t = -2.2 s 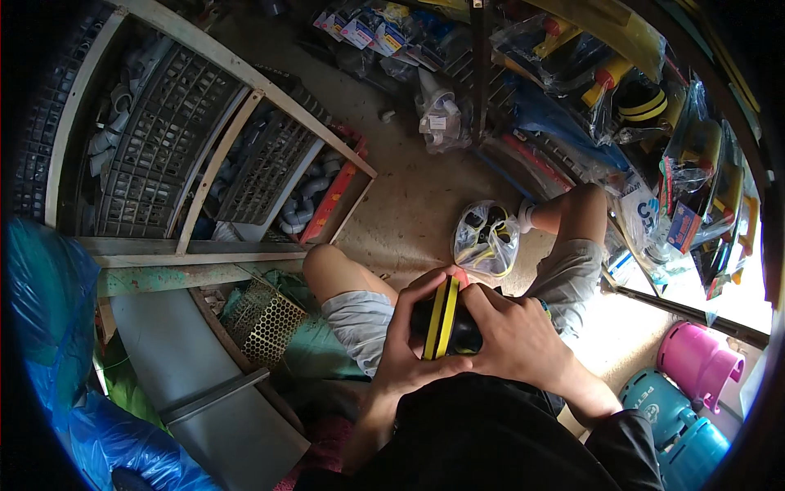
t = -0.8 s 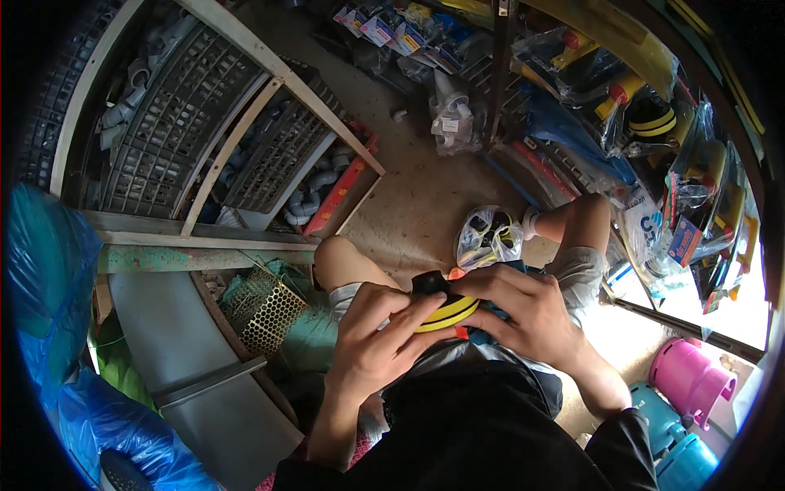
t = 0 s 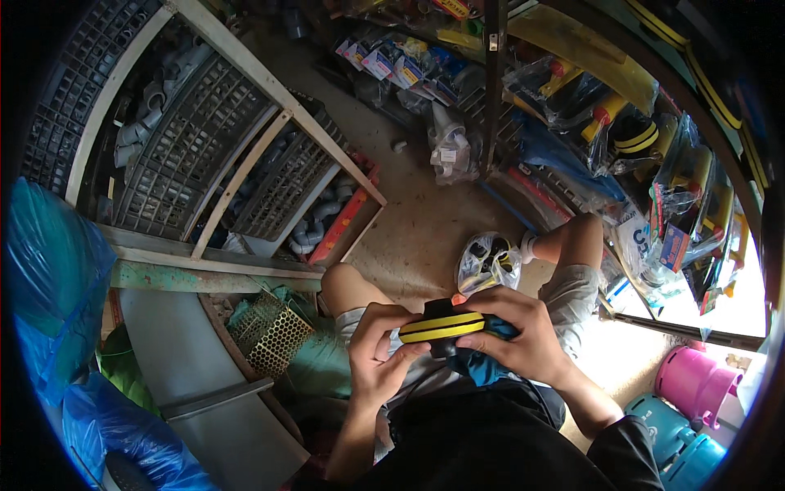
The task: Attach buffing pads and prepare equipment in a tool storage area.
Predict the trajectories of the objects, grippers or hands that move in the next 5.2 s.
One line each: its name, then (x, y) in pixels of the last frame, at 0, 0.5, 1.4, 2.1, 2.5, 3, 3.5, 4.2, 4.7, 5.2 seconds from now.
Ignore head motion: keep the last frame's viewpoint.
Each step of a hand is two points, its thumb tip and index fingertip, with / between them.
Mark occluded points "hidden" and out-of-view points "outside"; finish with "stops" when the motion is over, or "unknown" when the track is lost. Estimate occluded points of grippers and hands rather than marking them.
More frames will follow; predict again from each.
pair of black and yellow buffing pads: (442, 327) (436, 326) (454, 328) (441, 316) (450, 304) (405, 301) (404, 299) (399, 309) (397, 316) (402, 317)
blue cloth with yellow-green trim: (487, 351) (485, 351) (493, 348) (482, 344) (488, 326) (488, 353) (428, 295) (420, 294) (431, 312) (434, 305)
left hand: (435, 346)/(418, 315) (434, 346)/(421, 308) (445, 347)/(450, 312) (445, 332)/(432, 295) (452, 334)/(426, 292) (359, 294)/(398, 265) (400, 313)/(403, 277) (381, 306)/(391, 274) (371, 314)/(394, 281) (394, 312)/(406, 280)
right hand: (462, 347)/(462, 308) (461, 344)/(468, 310) (472, 352)/(468, 313) (466, 323)/(459, 291) (471, 318)/(474, 289) (496, 322)/(488, 302) (422, 273)/(428, 251) (418, 296)/(425, 272) (421, 308)/(428, 279) (423, 359)/(402, 338)

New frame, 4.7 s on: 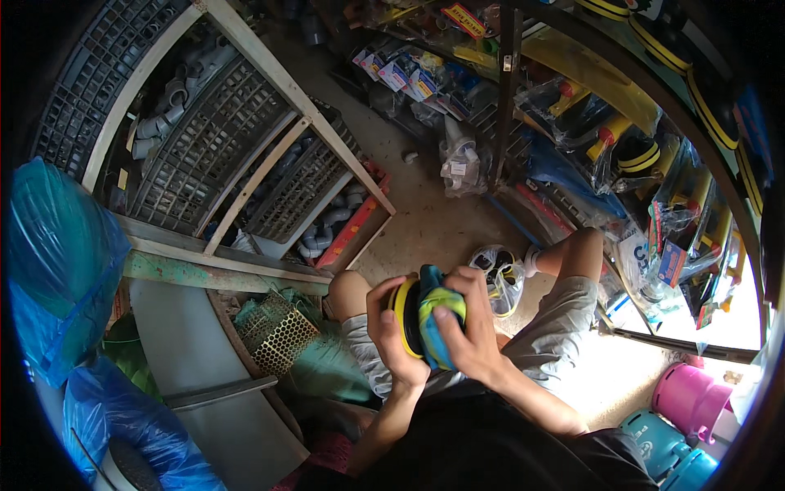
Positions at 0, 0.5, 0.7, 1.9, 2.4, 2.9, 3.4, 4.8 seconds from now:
pair of black and yellow buffing pads: (407, 318) (411, 321) (420, 338) hidden (423, 316) (421, 310) (432, 309) (432, 314)
blue cloth with yellow-green trim: (439, 315) (443, 309) (429, 289) (432, 308) (442, 306) (447, 321) (469, 278) (460, 309)
left hand: (383, 315)/(405, 286) (403, 315)/(416, 286) (385, 306)/(411, 281) (379, 296)/(418, 274) (423, 325)/(416, 282) (419, 317)/(411, 270) (395, 304)/(413, 255) (423, 303)/(429, 270)
right hand: (430, 312)/(437, 285) (430, 360)/(411, 339) (431, 336)/(405, 315) (417, 363)/(414, 330) (442, 289)/(440, 269) (449, 273)/(444, 278) (467, 254)/(477, 250) (445, 240)/(448, 254)

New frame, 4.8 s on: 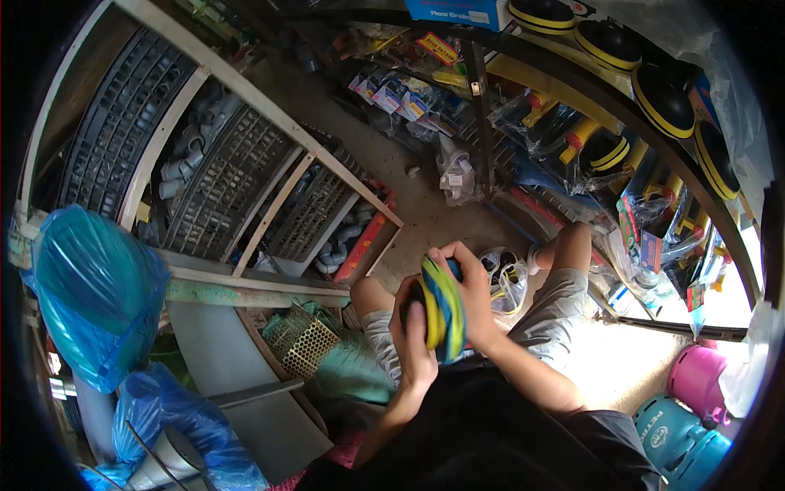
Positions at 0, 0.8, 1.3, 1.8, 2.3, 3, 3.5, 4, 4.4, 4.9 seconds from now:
pair of black and yellow buffing pads: (423, 312) (443, 319) (421, 314) (398, 305) (396, 319) (385, 312) (435, 330) (443, 311) (461, 304) (652, 155)
blue cloth with yellow-green trim: (446, 307) (451, 289) (436, 313) (419, 330) (423, 337) (473, 337) (466, 341) (480, 338) (488, 334) (640, 220)
left hand: (413, 303)/(420, 277) (431, 313)/(425, 277) (416, 307)/(412, 280) (382, 291)/(396, 279) (367, 309)/(386, 282) (354, 310)/(384, 292) (416, 322)/(437, 300) (437, 303)/(437, 284) (453, 314)/(449, 277) (464, 315)/(465, 302)
right hand: (429, 252)/(435, 263) (435, 254)/(445, 248) (434, 281)/(424, 265) (422, 322)/(423, 294) (423, 332)/(432, 314) (426, 354)/(419, 324) (456, 340)/(454, 315) (478, 327)/(472, 304) (467, 325)/(479, 321) (668, 167)/(651, 173)

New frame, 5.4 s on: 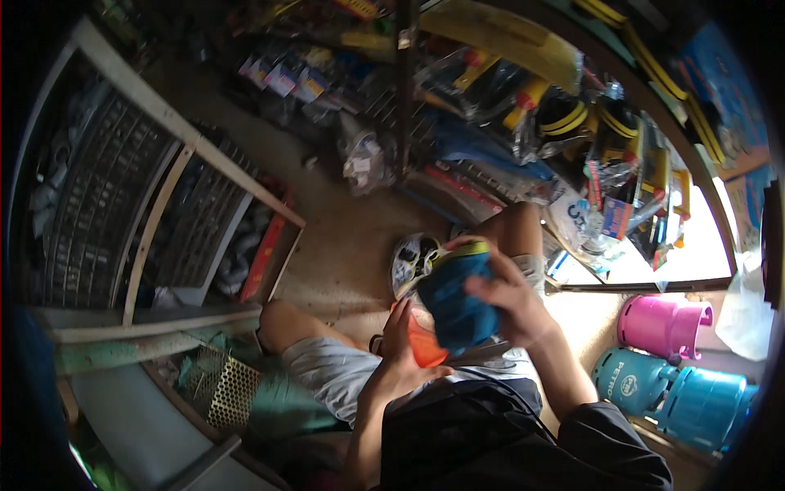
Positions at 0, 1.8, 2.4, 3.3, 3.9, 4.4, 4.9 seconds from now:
blue cloth with yellow-green trim: (459, 298) (367, 318) (391, 326) (408, 278) (422, 285) (416, 275) (381, 291)
left hand: (448, 368)/(409, 305) (358, 330)/(344, 323) (341, 345)/(312, 347) (294, 319)/(298, 303) (304, 320)/(308, 316) (350, 318)/(349, 315) (381, 308)/(383, 298)
right hand: (467, 284)/(452, 245) (408, 339)/(394, 318) (462, 306)/(485, 299) (519, 255)/(504, 243) (517, 246)/(526, 234) (488, 228)/(494, 205) (410, 334)/(392, 312)

